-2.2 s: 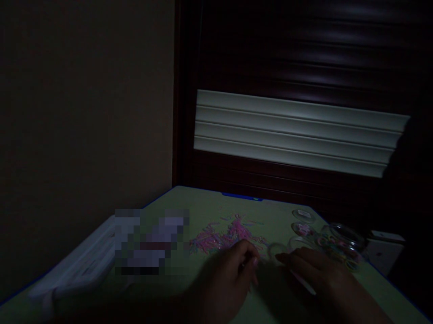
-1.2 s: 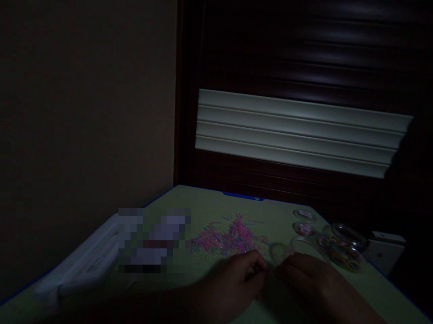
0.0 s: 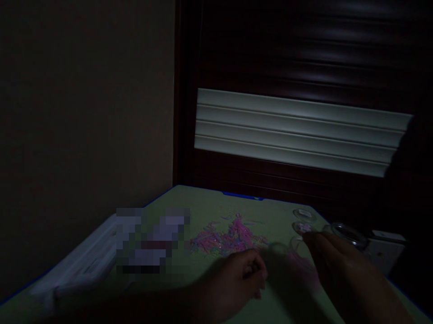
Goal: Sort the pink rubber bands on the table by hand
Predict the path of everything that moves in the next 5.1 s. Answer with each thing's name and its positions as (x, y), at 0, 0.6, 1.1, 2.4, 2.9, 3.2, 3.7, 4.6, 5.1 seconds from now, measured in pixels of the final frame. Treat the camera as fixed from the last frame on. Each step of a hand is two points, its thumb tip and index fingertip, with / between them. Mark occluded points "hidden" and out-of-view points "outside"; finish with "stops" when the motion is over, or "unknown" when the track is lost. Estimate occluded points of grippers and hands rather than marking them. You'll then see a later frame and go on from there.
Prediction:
left hand: (265, 273)/(265, 279) (265, 274)/(265, 279) (264, 275)/(265, 281) (226, 250)/(233, 252) (224, 252)/(232, 254) (226, 248)/(233, 252) (232, 247)/(236, 252) (257, 242)/(262, 245) (261, 250)/(265, 252)
right hand: (324, 256)/(301, 240) (324, 255)/(303, 238) (313, 255)/(299, 251) (292, 279)/(282, 287) (290, 279)/(283, 288) (291, 281)/(282, 288) (293, 277)/(283, 286) (289, 246)/(275, 233) (286, 259)/(271, 252)

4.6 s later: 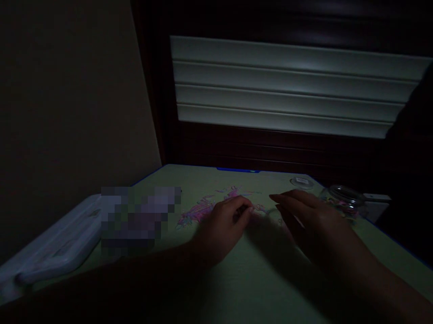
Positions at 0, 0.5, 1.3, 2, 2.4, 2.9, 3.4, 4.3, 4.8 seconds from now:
pink rubber band: (255, 208) (260, 211) (263, 219) (296, 202) (301, 202) (301, 202) hidden hidden hidden
left hand: (252, 209)/(257, 211) (256, 216)/(261, 217) (258, 224)/(267, 227) (254, 221)/(260, 226) (246, 219)/(252, 224) (243, 216)/(249, 221) (241, 215)/(247, 220) (238, 226)/(242, 228) (226, 221)/(227, 226)
right hand: (286, 209)/(271, 198) (283, 221)/(267, 217) (278, 227)/(267, 234) (312, 209)/(294, 203) (313, 204)/(300, 203) (315, 208)/(299, 204) (306, 208)/(293, 205) (269, 226)/(260, 228) (250, 218)/(245, 223)

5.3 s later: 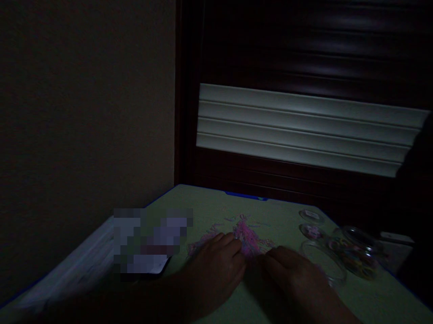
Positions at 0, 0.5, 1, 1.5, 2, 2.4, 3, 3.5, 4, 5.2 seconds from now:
left hand: (244, 266)/(242, 270) (242, 269)/(240, 273) (242, 267)/(241, 272) (240, 264)/(242, 270) (246, 261)/(248, 269) (249, 263)/(254, 270) (250, 269)/(255, 278) (250, 266)/(255, 273) stops
right hand: (271, 274)/(262, 280) (269, 270)/(266, 278) (269, 270)/(267, 280) (271, 272)/(269, 283) (271, 265)/(271, 275) (272, 267)/(259, 261) (274, 273)/(264, 277) (272, 270)/(264, 277) (279, 270)/(268, 270) (336, 270)/(310, 256)

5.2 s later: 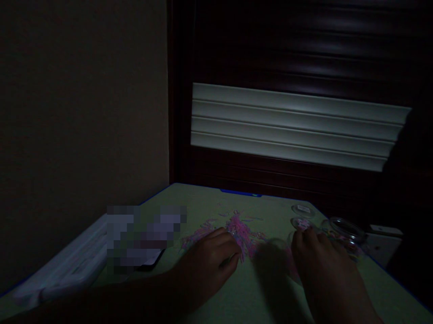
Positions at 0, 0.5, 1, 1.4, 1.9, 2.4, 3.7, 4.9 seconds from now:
left hand: (237, 256)/(241, 262) (232, 251)/(237, 256) (227, 253)/(232, 253) (224, 256)/(229, 254) (232, 252)/(232, 254) (231, 247)/(234, 252) (236, 252)/(241, 257) (238, 255)/(242, 261)
right hand: (319, 256)/(297, 246) (280, 259)/(262, 261) (270, 266)/(260, 275) (271, 267)/(260, 275) (268, 267)/(259, 276) (267, 265)/(256, 274) (257, 265)/(253, 269) (263, 259)/(256, 271)

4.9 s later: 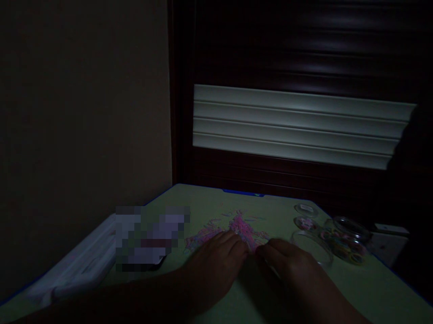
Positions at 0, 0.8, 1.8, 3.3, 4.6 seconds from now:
left hand: (241, 254)/(246, 261) (243, 254)/(247, 260) (240, 256)/(246, 261) (227, 257)/(232, 252) (227, 247)/(232, 249)
right hand: (267, 259)/(260, 270) (293, 244)/(286, 250) (323, 253)/(304, 244) (273, 277)/(262, 279) (268, 273)/(261, 280)

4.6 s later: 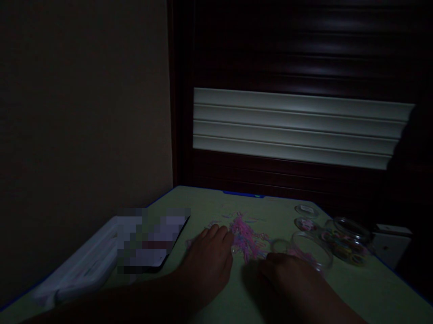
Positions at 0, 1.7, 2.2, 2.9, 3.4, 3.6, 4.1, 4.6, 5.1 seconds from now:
left hand: (227, 249)/(232, 251) (248, 264)/(254, 265) (247, 264)/(254, 265) (245, 264)/(253, 265) (239, 253)/(247, 256) (237, 251)/(245, 254) (233, 252)/(238, 256) (229, 253)/(233, 252) (232, 250)/(233, 252)
right hand: (269, 275)/(261, 282) (273, 259)/(262, 267) unknown

